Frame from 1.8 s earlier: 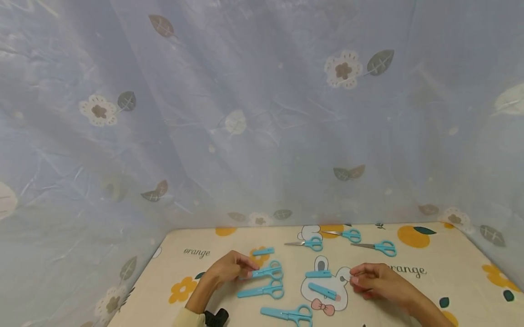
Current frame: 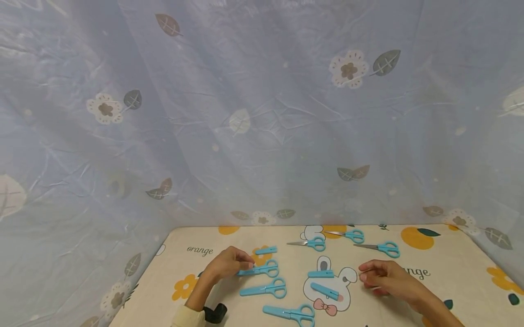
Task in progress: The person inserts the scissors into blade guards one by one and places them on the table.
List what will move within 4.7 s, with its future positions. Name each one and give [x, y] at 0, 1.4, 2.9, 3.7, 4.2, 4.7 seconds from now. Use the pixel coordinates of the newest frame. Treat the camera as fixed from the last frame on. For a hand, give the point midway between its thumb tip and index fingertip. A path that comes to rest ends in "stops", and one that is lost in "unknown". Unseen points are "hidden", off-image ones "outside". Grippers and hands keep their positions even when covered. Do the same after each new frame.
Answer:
left hand: [253, 264] [253, 257] [267, 246] [265, 252] stops
right hand: [357, 271] [378, 258] [380, 246] [383, 253] stops

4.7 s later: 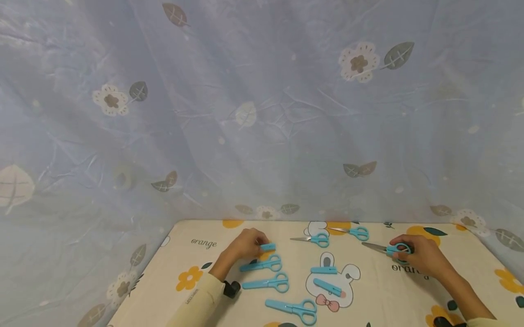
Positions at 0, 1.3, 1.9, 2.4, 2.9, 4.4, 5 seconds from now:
blue blade guard: [266, 248] [261, 255] [263, 260] [268, 262] [273, 265] [283, 274] [288, 273]
blue-handled scissors: [389, 250] [379, 270] [374, 272] [371, 275] [362, 278] [353, 283] [351, 281]
left hand: [264, 248] [257, 254] [261, 258] [265, 262] [269, 264] [281, 272] [285, 273]
right hand: [389, 249] [382, 265] [377, 266] [371, 269] [363, 271] [353, 275] [351, 274]

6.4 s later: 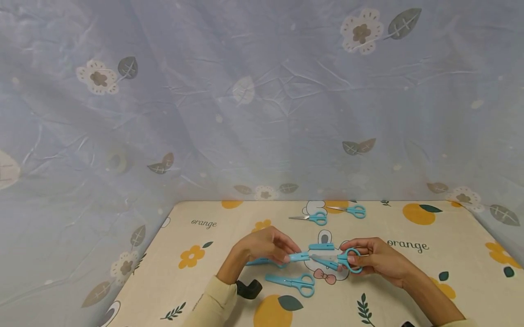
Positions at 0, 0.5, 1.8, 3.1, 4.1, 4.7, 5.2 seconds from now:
blue blade guard: [296, 257] [298, 258] [304, 264] [308, 269] [309, 271] stops
blue-handled scissors: [341, 259] [339, 260] [331, 265] [329, 269] [327, 271] stops
left hand: [294, 256] [294, 257] [300, 263] [304, 266] [306, 268] stops
right hand: [341, 252] [340, 253] [332, 259] [331, 261] [328, 264] stops

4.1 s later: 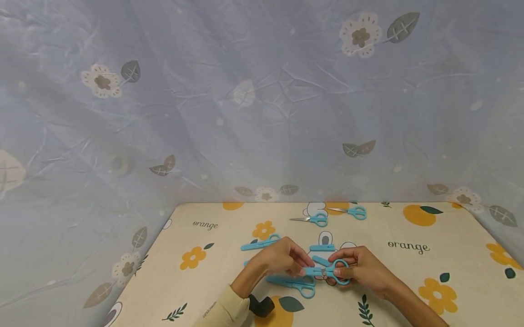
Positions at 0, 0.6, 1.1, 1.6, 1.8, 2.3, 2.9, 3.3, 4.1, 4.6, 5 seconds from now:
blue blade guard: [310, 272] [312, 273] [314, 273] [316, 273] [316, 274] [317, 276] [315, 269] [312, 263] [302, 249] [291, 236] [277, 229]
blue-handled scissors: [328, 272] [327, 273] [327, 274] [328, 274] [327, 275] [326, 277] [324, 271] [322, 265] [313, 250] [300, 237] [287, 229]
left hand: [307, 269] [309, 271] [310, 271] [311, 272] [310, 272] [311, 274] [310, 267] [307, 260] [297, 246] [285, 234] [273, 228]
right hand: [328, 265] [327, 267] [327, 268] [327, 268] [326, 269] [324, 271] [321, 263] [321, 255] [327, 247] [336, 243] [345, 240]

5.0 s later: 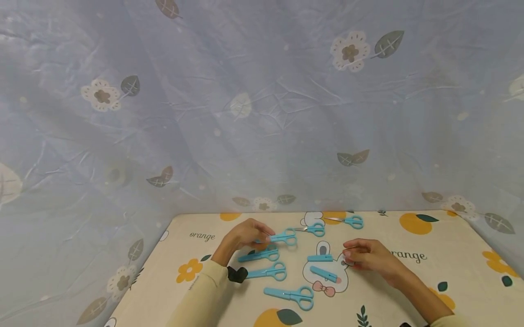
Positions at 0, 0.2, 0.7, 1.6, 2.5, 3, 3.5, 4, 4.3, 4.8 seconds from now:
blue blade guard: [274, 238] [269, 237] [263, 237] [259, 237] [255, 237] stops
blue-handled scissors: [283, 238] [277, 236] [270, 237] stops
left hand: [271, 237] [266, 236] [258, 237] [256, 234] [261, 232] [278, 236] [304, 251] [321, 265] [324, 271] [324, 275]
right hand: [343, 249] [345, 248] [349, 247] [354, 245] [355, 244] [351, 241] [338, 238] [326, 230] [324, 226] [324, 225]

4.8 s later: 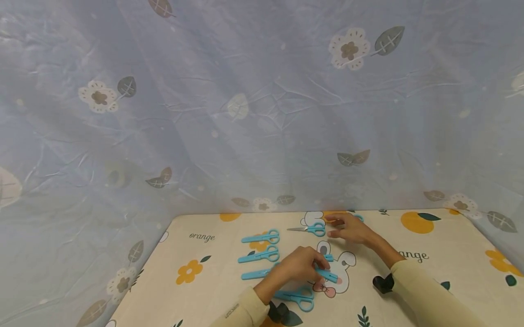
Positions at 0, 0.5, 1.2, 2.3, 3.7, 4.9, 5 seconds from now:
blue blade guard: [325, 274] [323, 276] [321, 280] [310, 271] [292, 265] [290, 270] [290, 271]
blue-handled scissors: [309, 229] [309, 229] [310, 229] [312, 229] [342, 249] [345, 275] [345, 275]
left hand: [324, 276] [323, 279] [317, 279] [305, 271] [290, 265] [287, 270] [287, 271]
right hand: [324, 225] [323, 225] [316, 227] [316, 230] [345, 244] [347, 269] [346, 269]

